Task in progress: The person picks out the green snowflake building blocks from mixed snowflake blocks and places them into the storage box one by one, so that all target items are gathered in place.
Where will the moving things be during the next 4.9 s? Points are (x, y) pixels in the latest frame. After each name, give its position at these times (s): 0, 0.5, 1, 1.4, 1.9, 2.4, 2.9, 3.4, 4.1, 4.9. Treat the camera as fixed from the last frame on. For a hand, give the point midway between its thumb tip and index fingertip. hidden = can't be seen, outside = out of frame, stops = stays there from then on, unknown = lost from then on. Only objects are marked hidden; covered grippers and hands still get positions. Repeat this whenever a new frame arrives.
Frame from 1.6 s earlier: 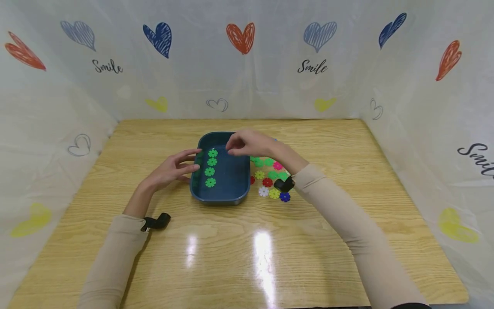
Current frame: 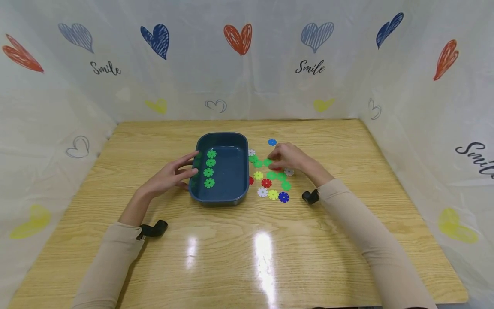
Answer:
green snowflake block: (267, 162) (267, 162) (267, 162) (267, 162) (268, 162) (267, 161) (262, 153) (244, 155) (220, 175) (210, 189)
right hand: (267, 164) (266, 164) (265, 164) (265, 164) (266, 164) (267, 163) (260, 155) (244, 157) (218, 176) (208, 191)

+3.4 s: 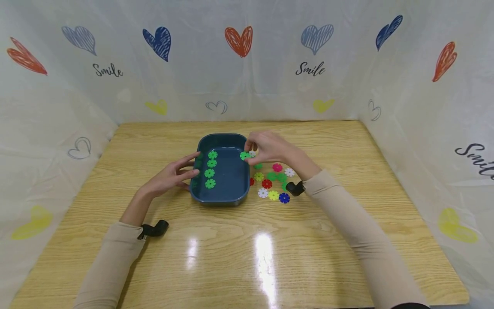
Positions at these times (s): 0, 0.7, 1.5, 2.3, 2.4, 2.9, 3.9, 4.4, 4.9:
green snowflake block: (245, 155) (221, 175) (211, 189) (209, 192) stops
right hand: (244, 158) (219, 177) (209, 192) (206, 194) (206, 194) (217, 175) (268, 176) stops

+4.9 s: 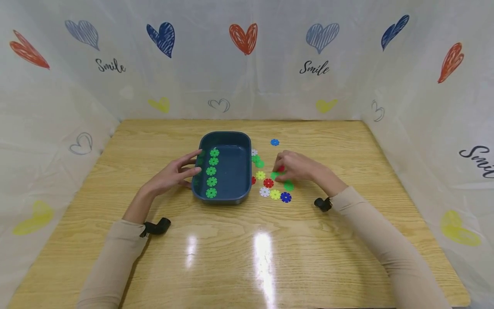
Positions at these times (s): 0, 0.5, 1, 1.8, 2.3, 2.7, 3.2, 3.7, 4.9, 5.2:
green snowflake block: (275, 175) (275, 175) (275, 162) (249, 134) (230, 136) (229, 146) (230, 151) stops
right hand: (273, 178) (273, 178) (273, 165) (247, 136) (228, 137) (226, 147) (227, 151) (227, 153) (226, 147) (232, 137)

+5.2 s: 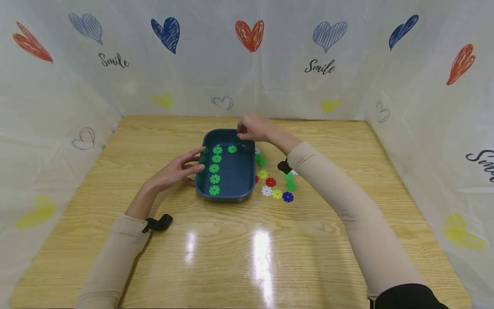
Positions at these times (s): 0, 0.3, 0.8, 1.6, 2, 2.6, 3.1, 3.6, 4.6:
green snowflake block: (262, 162) (262, 162) (262, 162) (262, 162) (262, 162) (262, 162) (262, 163) (264, 164) (264, 149)
right hand: (236, 135) (255, 136) (269, 157) (261, 165) (261, 167) (260, 165) (260, 165) (262, 166) (263, 150)

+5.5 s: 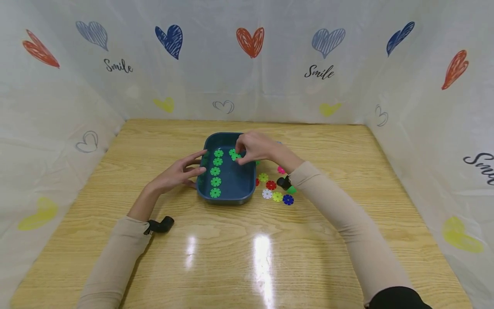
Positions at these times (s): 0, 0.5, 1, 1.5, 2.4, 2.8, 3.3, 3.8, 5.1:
right hand: (235, 158) (231, 161) (230, 161) (230, 160) (244, 142) (257, 151) (252, 163) (254, 163) (257, 162)

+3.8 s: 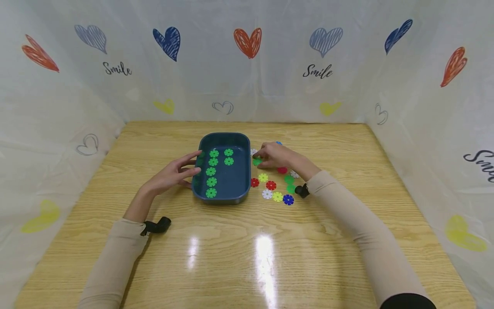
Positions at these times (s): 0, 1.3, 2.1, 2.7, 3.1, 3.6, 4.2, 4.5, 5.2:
green snowflake block: (257, 161) (259, 160) (247, 148) (235, 159) (234, 163) (230, 164) (230, 164) (229, 165) (229, 170)
right hand: (254, 163) (257, 162) (244, 151) (232, 161) (230, 164) (226, 167) stops

